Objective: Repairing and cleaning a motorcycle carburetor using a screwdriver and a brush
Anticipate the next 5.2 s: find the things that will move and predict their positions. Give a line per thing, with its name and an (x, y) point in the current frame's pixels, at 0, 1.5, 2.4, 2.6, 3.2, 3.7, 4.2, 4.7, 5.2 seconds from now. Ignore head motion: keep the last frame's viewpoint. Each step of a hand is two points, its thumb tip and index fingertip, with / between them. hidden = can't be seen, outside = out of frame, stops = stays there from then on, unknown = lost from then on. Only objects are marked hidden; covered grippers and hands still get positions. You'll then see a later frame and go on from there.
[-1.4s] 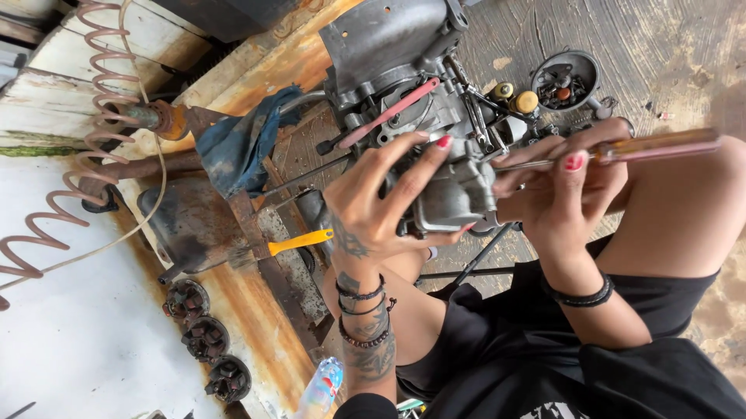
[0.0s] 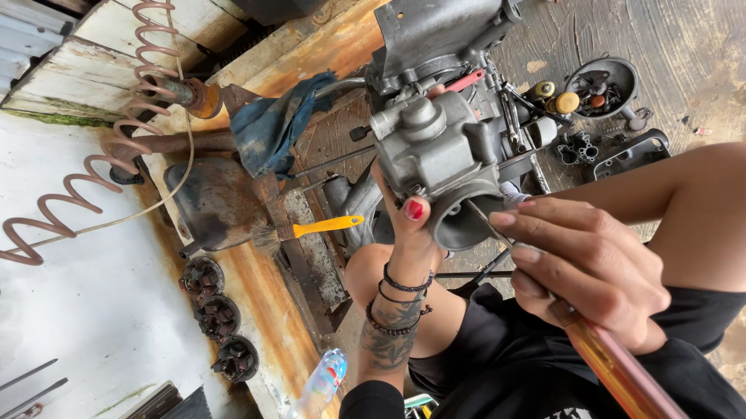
silver metal carburetor: (437, 163) (429, 160) (443, 161) (429, 160) (479, 158) (479, 169) (476, 176) (434, 157) (433, 163)
screwdriver with translucent red-orange handle: (565, 314) (585, 283) (629, 273) (616, 258) (634, 208) (614, 198) (673, 175) (635, 263) (574, 284)
left hand: (423, 206)/(394, 141) (416, 194)/(390, 139) (450, 205)/(383, 137) (430, 205)/(380, 144) (518, 198)/(466, 112) (510, 216)/(477, 126) (509, 219)/(470, 129) (421, 192)/(399, 122) (412, 196)/(399, 146)
right hand: (519, 277)/(528, 251) (544, 264)/(528, 246) (559, 252)/(539, 230) (561, 246)/(557, 240) (612, 199)/(609, 204) (598, 194)/(599, 185) (612, 170)/(589, 171) (591, 245)/(580, 231) (532, 262)/(514, 240)

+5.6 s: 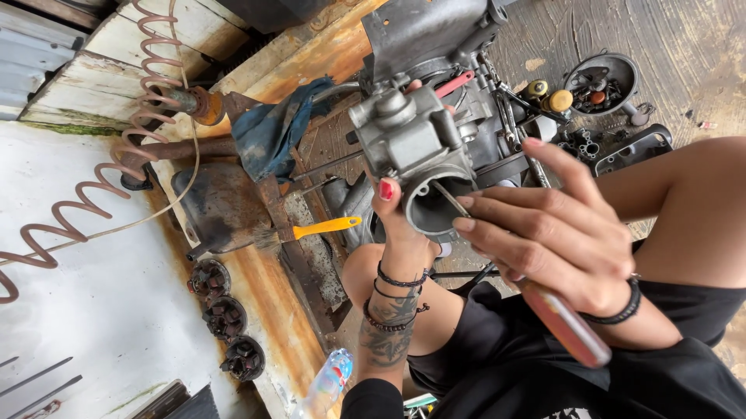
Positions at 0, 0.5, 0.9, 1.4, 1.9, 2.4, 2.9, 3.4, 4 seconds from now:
screwdriver with translucent red-orange handle: (520, 279) (577, 268) (550, 233) (578, 148) (556, 201) (570, 135) (545, 189) (567, 153) (562, 140)
left hand: (392, 183)/(397, 120) (407, 203)/(359, 169) (417, 200)/(360, 166) (424, 180)/(363, 156) (419, 180)/(360, 155) (432, 171)/(364, 150) (427, 173)/(359, 150) (439, 173)/(362, 143) (445, 175)/(373, 136)
right hand: (490, 254)/(459, 226) (539, 251)/(517, 223) (511, 205)/(499, 199) (528, 140)/(516, 147) (513, 178)/(494, 174) (534, 131)/(515, 132) (507, 168)/(485, 168) (528, 143)/(502, 149) (526, 131)/(503, 141)

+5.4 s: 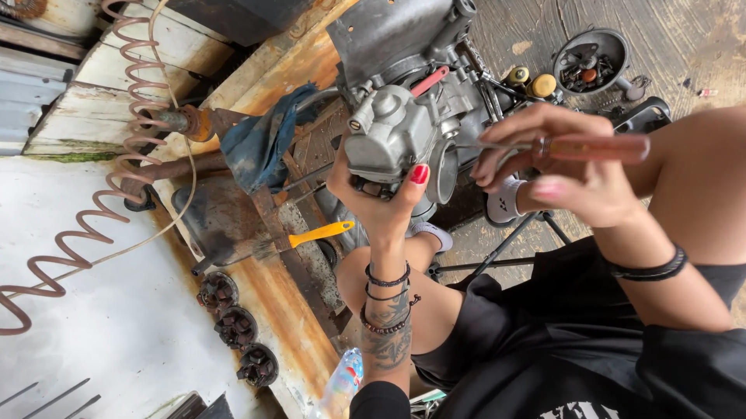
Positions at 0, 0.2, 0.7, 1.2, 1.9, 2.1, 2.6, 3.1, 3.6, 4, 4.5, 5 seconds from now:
silver metal carburetor: (396, 144) (395, 144) (399, 151) (394, 154) (387, 149) (393, 150) (394, 144) (415, 152) (449, 162) (438, 166) (438, 162) (370, 165)
screwdriver with translucent red-orange handle: (543, 147) (539, 142) (543, 151) (534, 164) (531, 172) (532, 173) (524, 174) (540, 181) (513, 195) (507, 199) (505, 193) (539, 203)
left hand: (417, 170)/(353, 139) (416, 170)/(355, 133) (430, 183)/(348, 148) (421, 177)/(357, 128) (406, 179)/(340, 140) (411, 179)/(351, 132) (414, 170)/(362, 132) (452, 190)/(389, 118) (478, 196)/(437, 123) (471, 187)/(433, 122) (471, 187)/(429, 121) (364, 194)/(336, 138)
right hand: (530, 180)/(486, 142) (592, 120)/(499, 141) (523, 159)/(529, 159) (508, 166)/(511, 182) (524, 193)/(500, 150) (526, 189)/(503, 153) (520, 170)/(493, 151) (532, 184)/(510, 163) (506, 201)/(487, 180) (496, 198)/(484, 180) (487, 194)/(477, 179) (529, 211)/(533, 196)

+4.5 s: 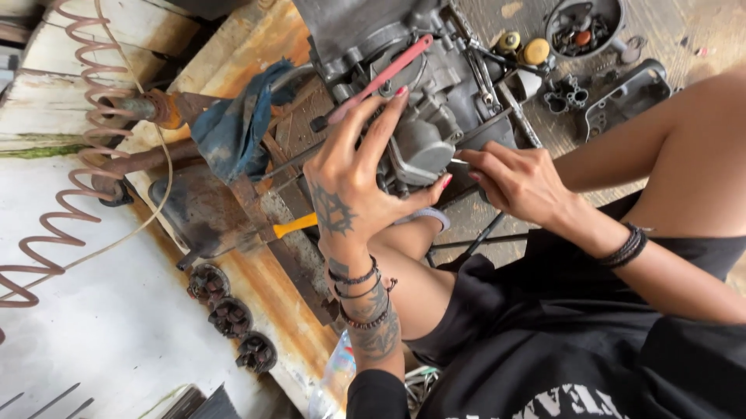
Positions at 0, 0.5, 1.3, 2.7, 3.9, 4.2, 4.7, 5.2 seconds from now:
silver metal carburetor: (415, 144) (341, 150) (341, 145) (339, 156) (369, 154) (330, 153) (345, 156) (359, 143)
screwdriver with translucent red-orange handle: (492, 170) (527, 183) (494, 229) (511, 238) (518, 200) (522, 216) (497, 202) (497, 179)
left hand: (452, 170)/(402, 97) (336, 184)/(302, 122) (328, 174)/(288, 137) (335, 184)/(292, 126) (384, 193)/(312, 141) (340, 196)/(281, 152) (370, 207)/(290, 148) (391, 186)/(299, 139)
right hand: (473, 172)/(462, 156) (517, 191)/(521, 175) (491, 246)/(478, 215) (511, 259)/(491, 222) (519, 209)/(496, 188) (537, 233)/(511, 204) (506, 219)/(485, 192) (492, 186)/(477, 169)

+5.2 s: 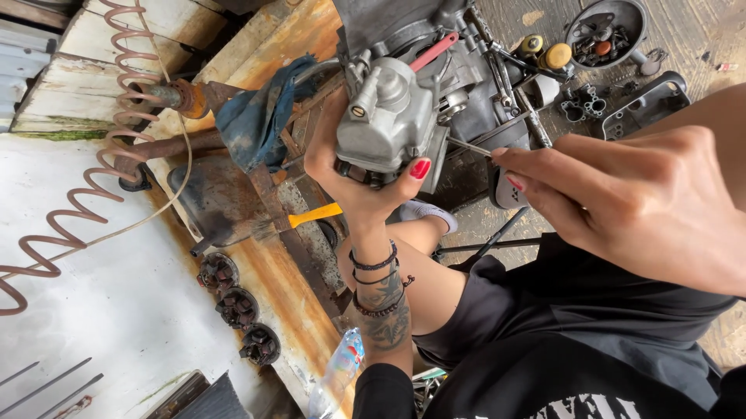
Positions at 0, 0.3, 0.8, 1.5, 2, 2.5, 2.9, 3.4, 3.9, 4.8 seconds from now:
screwdriver with translucent red-orange handle: (525, 164) (535, 136) (545, 148) (527, 154) (527, 160) (518, 168) (514, 168) (541, 137) (514, 166) (543, 126)
left hand: (418, 169)/(333, 118) (408, 163)/(328, 120) (411, 172)/(342, 104) (417, 170)/(355, 114) (396, 164)/(320, 127) (409, 148)/(354, 105) (413, 150)/(362, 98) (396, 159)/(330, 125) (393, 142)/(326, 123) (403, 163)/(331, 134)
right hand: (520, 170)/(505, 154) (535, 137)/(511, 136) (540, 152)/(518, 143) (510, 160)/(495, 152) (532, 163)/(505, 151) (511, 165)/(506, 162) (490, 167)/(502, 161) (524, 137)/(513, 138) (490, 143)/(503, 162) (525, 133)/(523, 135)

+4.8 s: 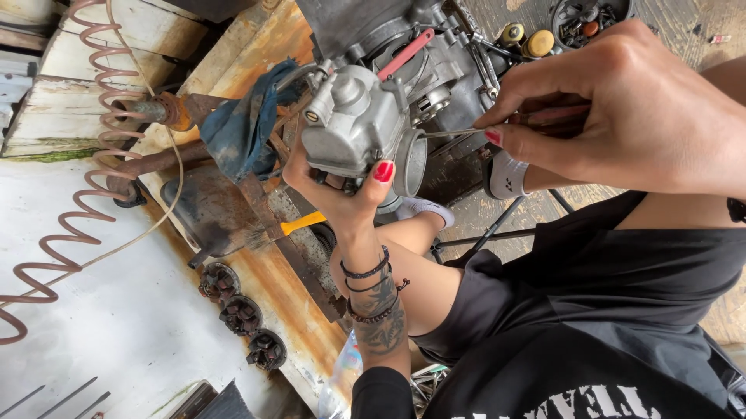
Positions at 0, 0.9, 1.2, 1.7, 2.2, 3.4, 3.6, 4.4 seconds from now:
silver metal carburetor: (361, 130) (351, 126) (356, 122) (344, 128) (339, 129) (447, 143) (447, 162) (415, 164)
screwdriver with translucent red-orange handle: (515, 121) (499, 158) (489, 159) (490, 145) (484, 141) (529, 143) (508, 165) (436, 206)
left hand: (381, 166)/(307, 140) (375, 155)/(300, 137) (379, 150)/(307, 130) (352, 149)/(300, 138) (342, 151)/(298, 143) (463, 175)/(444, 100) (455, 191)/(446, 130) (434, 185)/(395, 146)
right hand: (498, 129)/(496, 131) (491, 125)/(483, 143) (503, 154)/(480, 142) (475, 136)/(472, 133) (472, 143)/(462, 131) (532, 145)/(516, 138) (508, 165)/(497, 156) (440, 201)/(431, 193)

